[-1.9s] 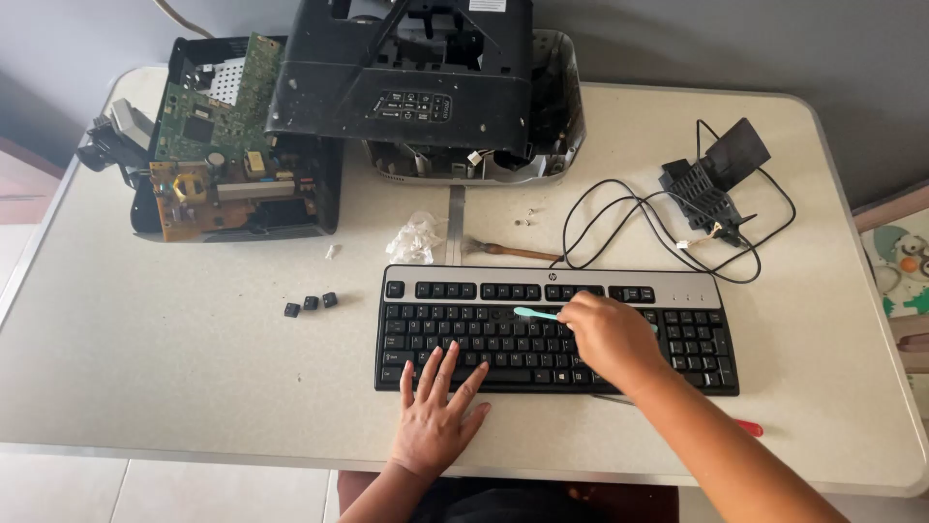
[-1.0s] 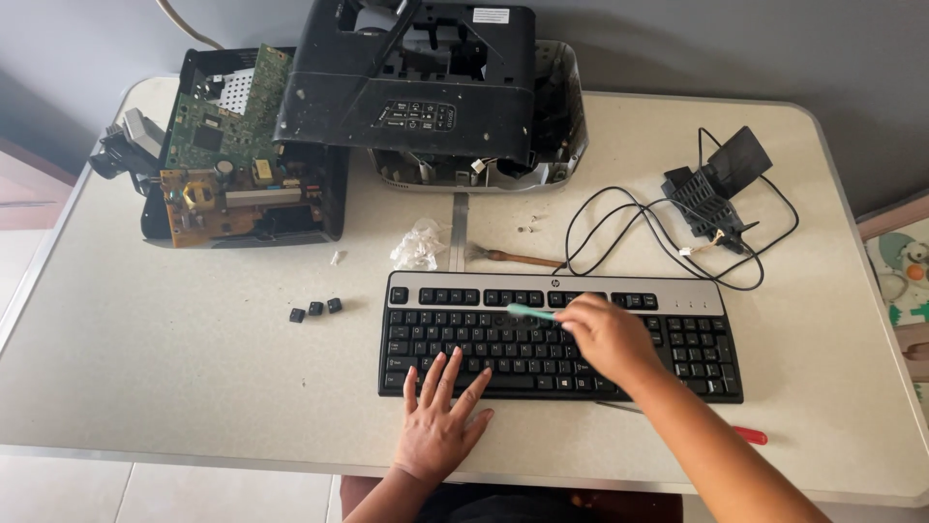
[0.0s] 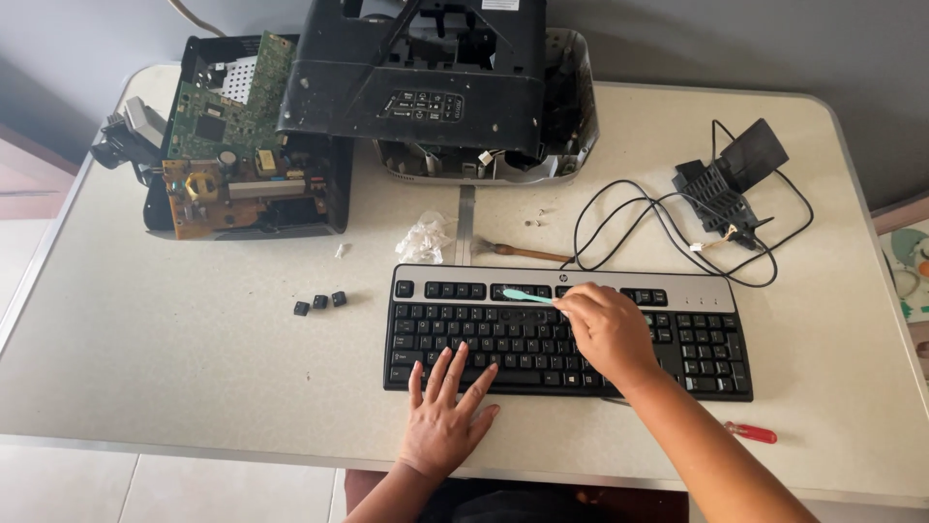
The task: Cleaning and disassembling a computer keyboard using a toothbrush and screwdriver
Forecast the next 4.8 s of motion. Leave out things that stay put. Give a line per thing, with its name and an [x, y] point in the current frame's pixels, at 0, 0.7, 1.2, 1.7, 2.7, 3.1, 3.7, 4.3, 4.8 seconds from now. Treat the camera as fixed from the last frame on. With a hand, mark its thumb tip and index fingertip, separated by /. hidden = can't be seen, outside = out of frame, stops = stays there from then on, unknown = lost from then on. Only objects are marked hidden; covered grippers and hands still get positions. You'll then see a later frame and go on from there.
mint green toothbrush: [536, 298] [555, 300] [555, 314] [574, 317] [571, 414] stops
crumpled white tissue: [424, 240] [424, 240] [424, 240] [424, 240] [546, 302] [544, 281] [413, 233] [428, 212] [497, 262]
left hand: [497, 408]/[494, 368] [497, 409]/[494, 367] [497, 408]/[494, 368] [496, 408]/[494, 368] [531, 326]/[539, 316] [531, 313]/[536, 316] [417, 227]/[411, 193] [423, 229]/[426, 222] [476, 287]/[500, 281]
right hand: [567, 304]/[557, 304] [592, 314]/[577, 308] [595, 321]/[572, 318] [610, 329]/[589, 325] [603, 433]/[587, 423] stops

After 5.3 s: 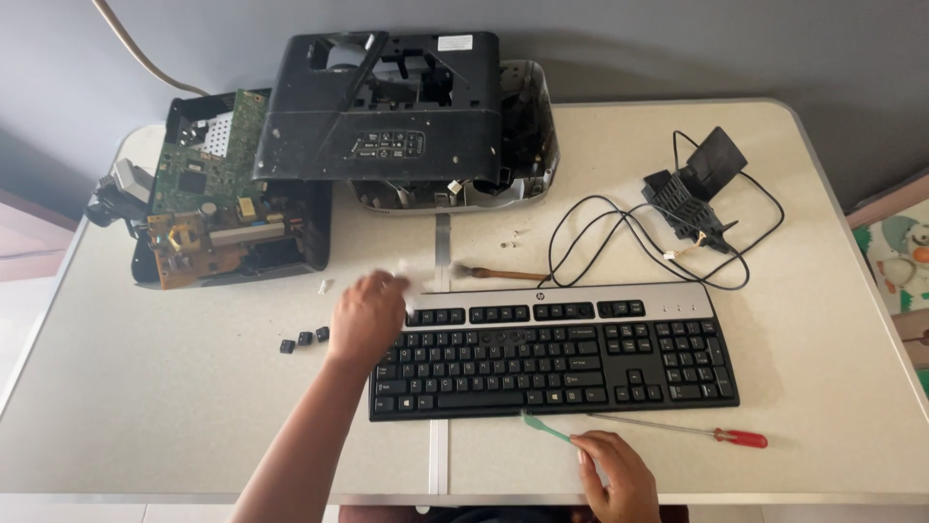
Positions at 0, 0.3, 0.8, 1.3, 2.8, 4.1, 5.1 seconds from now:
mint green toothbrush: [553, 431] [553, 432] [539, 349] [546, 317] [531, 352] [511, 338] [545, 328]
crumpled white tissue: [408, 283] [376, 259] stops
left hand: [392, 291]/[403, 285] [419, 314]/[425, 281] [532, 439]/[528, 395] stops
right hand: [584, 454]/[572, 439] [585, 455]/[571, 441] [573, 377]/[555, 356] [596, 326]/[564, 321] [556, 394]/[547, 369] [551, 348]/[532, 339] [598, 318]/[561, 323]

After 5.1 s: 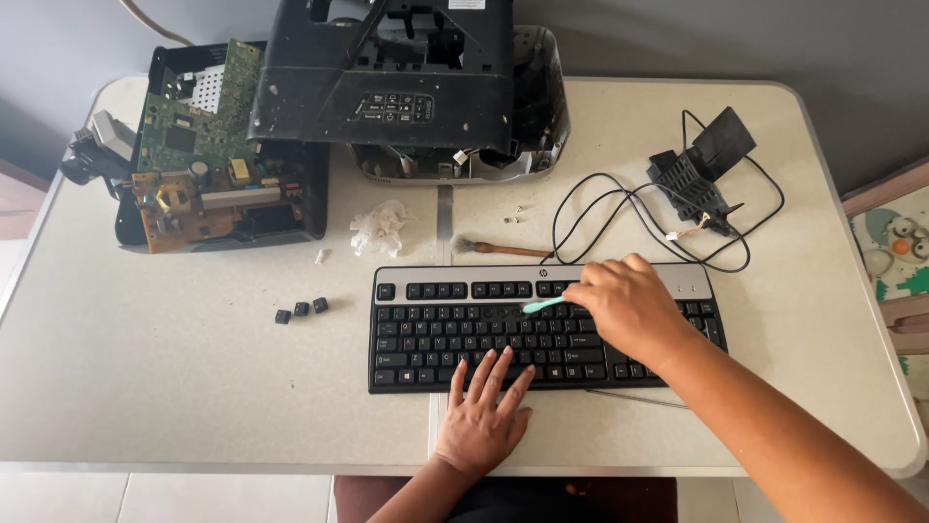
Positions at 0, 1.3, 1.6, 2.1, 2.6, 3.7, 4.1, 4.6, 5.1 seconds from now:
mint green toothbrush: [550, 302] [540, 303] [539, 329] [530, 330] [526, 330] [508, 327] [506, 320] [530, 329] [543, 324]
right hand: [604, 293]/[567, 298] [589, 351]/[562, 312] [572, 380]/[555, 343] [555, 382]/[544, 350] [557, 382]/[539, 352] [542, 369]/[526, 342] [541, 355]/[523, 328] [566, 375]/[545, 349] [588, 359]/[563, 341]

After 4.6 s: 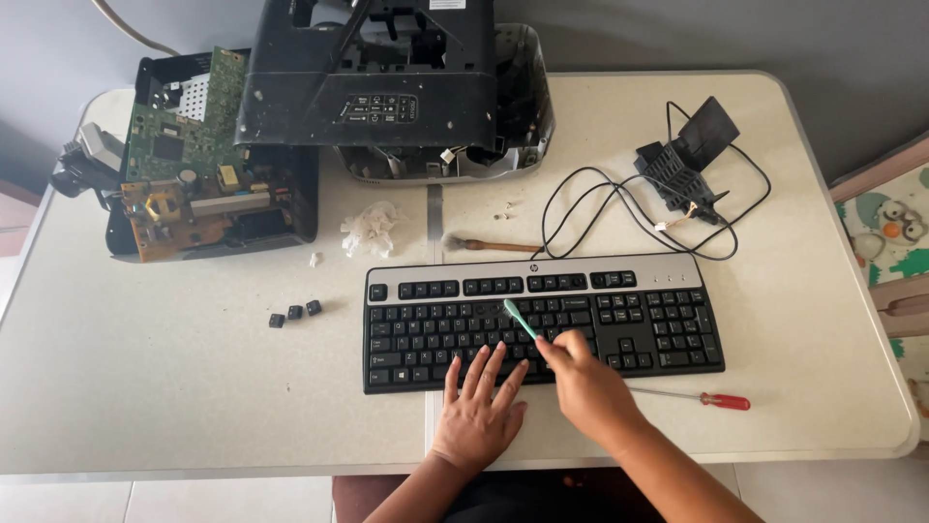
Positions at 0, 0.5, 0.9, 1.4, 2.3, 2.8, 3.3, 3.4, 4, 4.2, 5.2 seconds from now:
mint green toothbrush: [524, 324] [537, 319] [543, 323] [567, 304] [573, 299] [545, 324] [544, 329] [525, 312] [513, 316] [546, 315] [560, 298]
right hand: [560, 369]/[540, 344] [582, 352]/[557, 335] [593, 357]/[562, 339] [606, 321]/[587, 305] [636, 300]/[598, 294] [593, 349]/[570, 334] [585, 360]/[566, 335] [570, 335]/[551, 315] [552, 337]/[536, 323] [587, 334]/[570, 321] [614, 310]/[591, 311]

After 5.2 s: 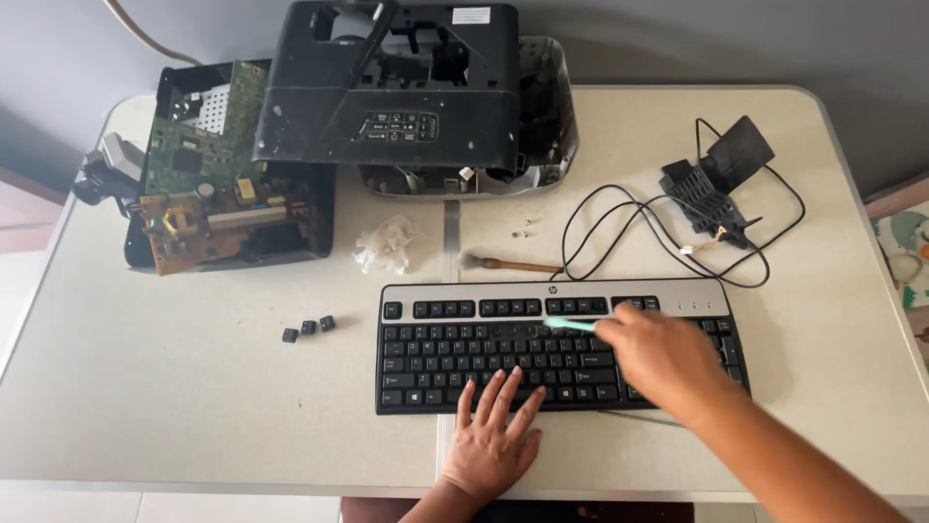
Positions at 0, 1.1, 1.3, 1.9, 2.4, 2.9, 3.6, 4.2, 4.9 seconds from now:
mint green toothbrush: [576, 325] [575, 320] [551, 322] [554, 330] [560, 326] [544, 329] [528, 340] [549, 340] [559, 346]
right hand: [632, 341]/[608, 340] [620, 324]/[600, 319] [608, 322]/[575, 318] [609, 340]/[581, 329] [612, 335]/[586, 327] [595, 336]/[568, 326] [580, 353]/[552, 342] [598, 356]/[577, 345] [597, 372]/[582, 354]

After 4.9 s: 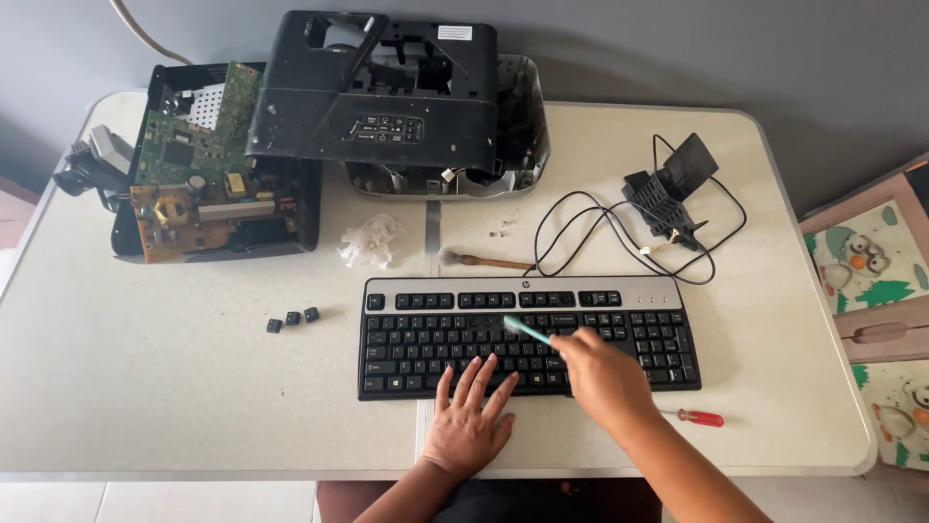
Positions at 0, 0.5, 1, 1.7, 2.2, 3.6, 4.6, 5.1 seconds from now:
mint green toothbrush: [533, 333] [509, 347] [538, 339] [510, 340] [532, 326] [523, 317] [502, 317] [499, 307]
left hand: [512, 415]/[515, 376] [513, 427]/[518, 384] [440, 435]/[427, 390] stops
right hand: [567, 356]/[554, 340] [549, 386]/[531, 358] [565, 382]/[553, 350] [540, 378]/[528, 351] [571, 362]/[555, 335] [570, 332]/[545, 319] [553, 329]/[524, 318] [549, 324]/[523, 311]

